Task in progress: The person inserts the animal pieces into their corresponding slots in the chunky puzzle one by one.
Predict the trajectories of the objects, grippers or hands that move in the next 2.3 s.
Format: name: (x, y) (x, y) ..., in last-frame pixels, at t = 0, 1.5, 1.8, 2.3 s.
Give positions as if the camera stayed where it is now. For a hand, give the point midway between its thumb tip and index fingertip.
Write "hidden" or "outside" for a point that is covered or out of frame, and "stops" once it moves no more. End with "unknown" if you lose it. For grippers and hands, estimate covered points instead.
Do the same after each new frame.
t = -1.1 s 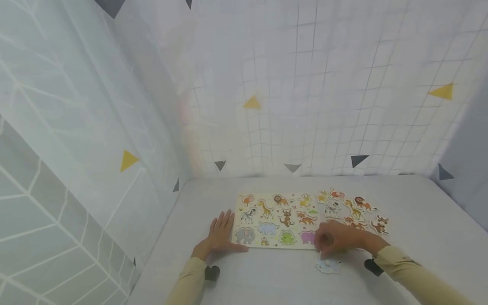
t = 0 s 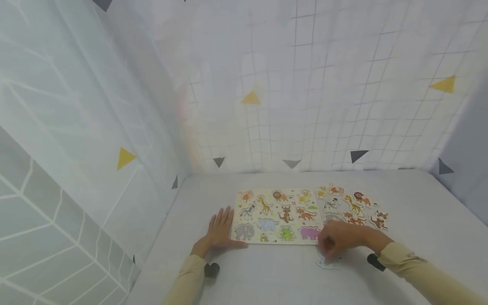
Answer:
light blue hippo puzzle piece: (329, 263) (316, 252) (306, 229) (301, 217)
right hand: (328, 257) (320, 249) (311, 230) (301, 217)

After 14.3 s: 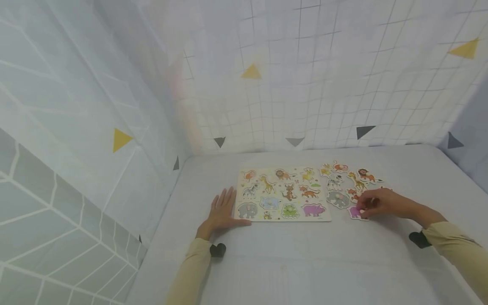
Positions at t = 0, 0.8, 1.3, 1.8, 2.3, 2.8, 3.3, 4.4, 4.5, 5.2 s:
purple rhino puzzle piece: (360, 213) (348, 204) (330, 206) (316, 207) stops
right hand: (365, 212) (352, 205) (336, 206) (322, 207) (317, 209) (316, 210) (323, 200) (345, 195) (346, 195) (359, 196)

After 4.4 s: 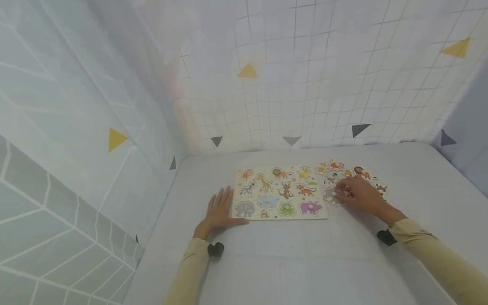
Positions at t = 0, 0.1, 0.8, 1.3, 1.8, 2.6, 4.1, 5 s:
orange tiger puzzle piece: hidden hidden (354, 192) (353, 192) (343, 183) (314, 187) (306, 189) (306, 189)
right hand: (341, 193) (342, 193) (355, 193) (357, 193) (348, 185) (317, 187) (314, 181) (364, 180)

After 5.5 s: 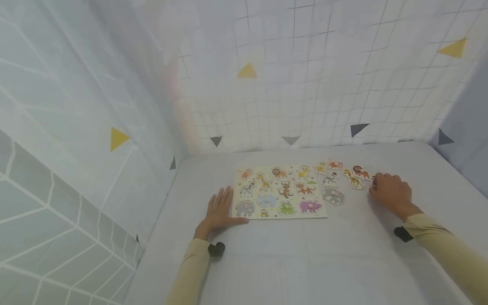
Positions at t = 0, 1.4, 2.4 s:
brown kangaroo puzzle piece: (374, 189) (367, 187) (327, 184)
right hand: (382, 188) (374, 188) (331, 184)

